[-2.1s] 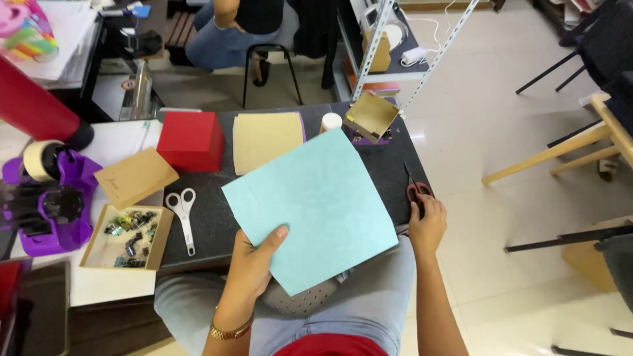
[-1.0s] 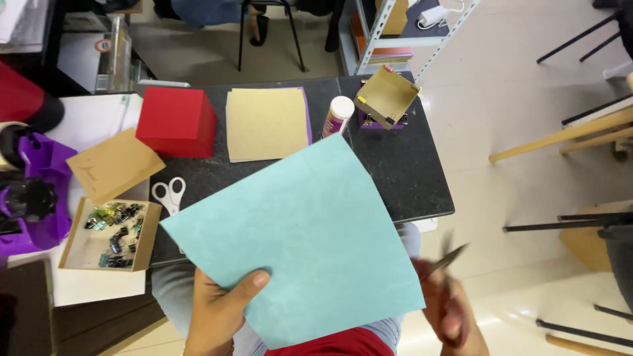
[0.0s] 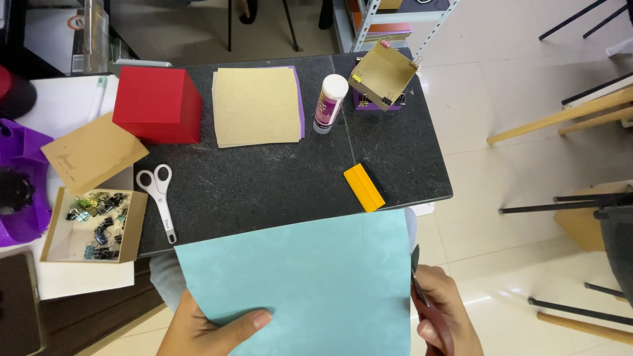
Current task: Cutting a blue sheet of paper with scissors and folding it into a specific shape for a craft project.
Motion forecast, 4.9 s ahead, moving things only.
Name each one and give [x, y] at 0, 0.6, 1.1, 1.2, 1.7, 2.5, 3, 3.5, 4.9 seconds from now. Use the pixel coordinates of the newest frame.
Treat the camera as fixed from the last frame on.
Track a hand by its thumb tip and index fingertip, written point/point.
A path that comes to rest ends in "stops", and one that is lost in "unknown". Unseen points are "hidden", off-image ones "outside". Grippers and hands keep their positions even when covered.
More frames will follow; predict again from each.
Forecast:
light blue paper sheet: [302, 302] [298, 307] [298, 305] [298, 306] [301, 306] [314, 293] [350, 230] [310, 213] [272, 257]
red-handled scissors: [421, 297] [418, 301] [416, 300] [416, 301] [466, 257] [481, 243] [465, 221] [448, 231] [399, 283]
left hand: [265, 313]/[260, 271] [261, 318]/[247, 263] [260, 319]/[242, 266] [261, 319]/[241, 264] [264, 316]/[256, 267] [279, 310]/[291, 256] [191, 254]/[190, 197] [299, 266]/[281, 228] [254, 303]/[240, 262]
right hand: [417, 313]/[389, 299] [409, 318]/[400, 310] [412, 322]/[404, 317] [411, 325]/[408, 316] [428, 288]/[419, 259] [428, 251]/[451, 244] [418, 227]/[440, 224] [423, 244]/[402, 251] [389, 295]/[395, 311]

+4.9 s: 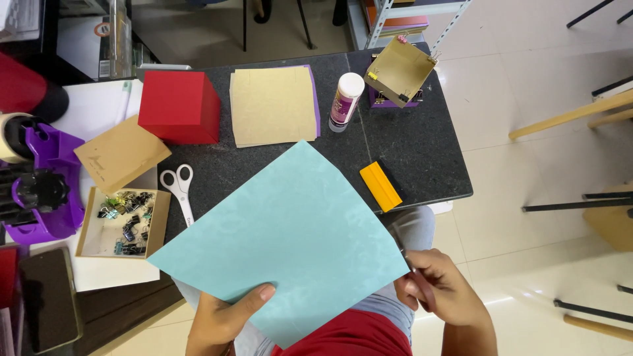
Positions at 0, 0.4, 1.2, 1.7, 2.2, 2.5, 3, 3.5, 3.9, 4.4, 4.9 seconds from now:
light blue paper sheet: [287, 244] [265, 213] [253, 220] [250, 226] [246, 226] [244, 225] [242, 227] [240, 226] [245, 221] [257, 224] [257, 225]
red-handled scissors: [411, 269] [422, 267] [399, 304] [412, 297] [411, 297] [411, 297] [411, 299] [419, 296] [392, 316] stops
left hand: [269, 287]/[256, 248] [259, 269]/[240, 231] [240, 292]/[231, 258] [237, 296]/[219, 254] [236, 296]/[211, 248] [234, 297]/[208, 246] [235, 300]/[216, 258] [232, 297]/[203, 247] [234, 301]/[213, 255] [241, 302]/[220, 251] [240, 306]/[217, 252]
right hand: [400, 280]/[408, 296] [427, 294]/[398, 286] [412, 335]/[375, 288] [419, 329]/[392, 322] [419, 328]/[391, 325] [418, 330]/[391, 321] [419, 334]/[393, 329] [433, 340]/[386, 278] outside/[383, 335] [391, 344]/[373, 325] [397, 351]/[386, 334]

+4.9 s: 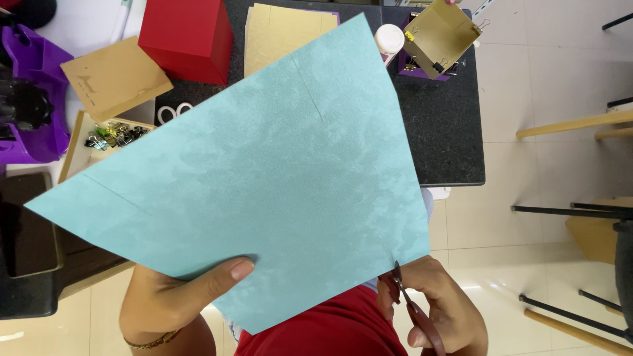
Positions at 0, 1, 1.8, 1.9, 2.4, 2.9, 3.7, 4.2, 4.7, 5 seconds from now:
light blue paper sheet: [269, 183] [302, 135] [312, 151] [313, 151] [313, 154] [285, 132] [338, 265] [330, 162] [277, 121] [283, 133]
red-handled scissors: [405, 297] [359, 316] [347, 319] [348, 319] [346, 320] [388, 307] [459, 227] [495, 205] [393, 253] [388, 264]
left hand: [241, 266]/[222, 205] [287, 226]/[271, 176] [289, 235]/[285, 206] [290, 237]/[283, 208] [290, 240]/[277, 227] [269, 225]/[260, 174] [177, 194]/[313, 203] [287, 211]/[274, 221] [251, 199]/[253, 201] [257, 213]/[236, 242]
right hand: [419, 340]/[392, 315] outside/[355, 334] outside/[352, 342] outside/[352, 343] outside/[358, 345] [395, 340]/[363, 279] [408, 245]/[425, 235] [480, 219]/[446, 208] [397, 292]/[368, 233] [394, 310]/[358, 287]

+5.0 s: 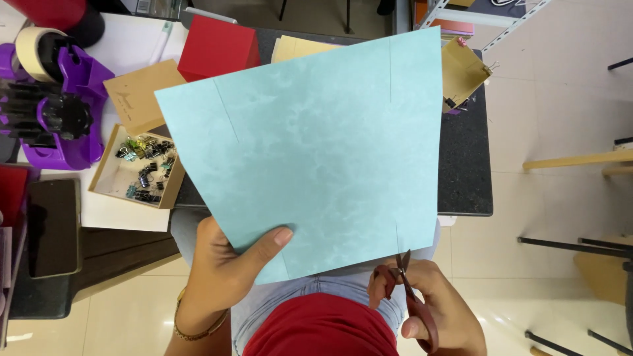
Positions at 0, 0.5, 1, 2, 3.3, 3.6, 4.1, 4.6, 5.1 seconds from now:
light blue paper sheet: [315, 158] [319, 165] [319, 165] [339, 137] [374, 147] [371, 147] [358, 141] [266, 154] [294, 156]
red-handled scissors: [407, 287] [405, 287] [406, 287] [361, 308] [358, 311] [358, 308] [356, 304] [463, 179] [455, 170]
left hand: [286, 231]/[265, 257] [291, 238]/[266, 264] [289, 239]/[261, 265] [306, 224]/[306, 232] [336, 232]/[301, 265] [334, 232]/[301, 264] [321, 224]/[298, 256] [279, 217]/[263, 193] [293, 218]/[282, 230]
right hand: [416, 331]/[374, 307] [415, 333]/[378, 312] [416, 334]/[378, 314] outside/[364, 328] outside/[349, 339] [363, 355]/[356, 341] [358, 351]/[363, 333] [461, 187]/[472, 192] [437, 178]/[429, 173]

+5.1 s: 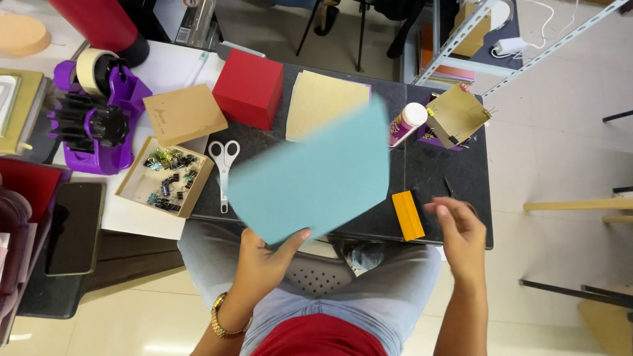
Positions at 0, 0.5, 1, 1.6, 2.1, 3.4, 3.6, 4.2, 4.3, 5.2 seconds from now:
light blue paper sheet: [312, 176] [340, 206] [334, 197] [324, 192] stops
left hand: [306, 232]/[295, 243] [260, 190]/[287, 169] [359, 210]/[360, 184] [353, 206]/[356, 180] [342, 200]/[350, 178] [357, 209]/[355, 182] [358, 208]/[355, 181] [359, 207]/[356, 181] [359, 207]/[358, 181] [355, 201]/[356, 177]
right hand: [440, 208]/[432, 202] [377, 222]/[383, 203] [366, 206]/[374, 196] [354, 202]/[357, 181] [342, 204]/[351, 186] [357, 242]/[352, 243] [359, 241]/[352, 244] [359, 240]/[353, 245] [359, 240]/[353, 247] [357, 200]/[358, 189]

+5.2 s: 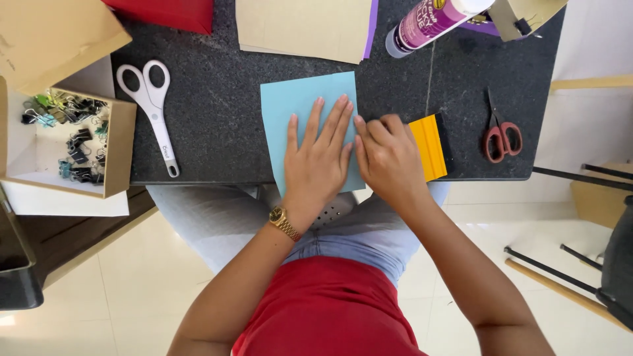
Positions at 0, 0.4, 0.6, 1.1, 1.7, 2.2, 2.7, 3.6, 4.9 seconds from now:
light blue paper sheet: [313, 133] [312, 135] [315, 137] [314, 138] [311, 140] [312, 136] [311, 133] [313, 142] [423, 226]
yellow squeegee: [429, 147] [429, 147] [429, 147] [431, 143] [403, 149] [373, 146] [376, 99] [464, 103] [500, 99]
left hand: [352, 141]/[352, 103] [353, 144]/[352, 106] [357, 148]/[357, 108] [364, 162]/[363, 116] [364, 165]/[355, 112] [367, 187]/[350, 108] [367, 187]/[347, 105] [364, 184]/[353, 116] [355, 339]/[348, 280]
right hand: [355, 137]/[355, 119] [364, 184]/[360, 165] [366, 187]/[361, 171] [419, 149]/[454, 128] [397, 151]/[399, 134] [357, 167]/[361, 129] [358, 114]/[376, 82] [436, 116]/[480, 77] [469, 213]/[463, 178]

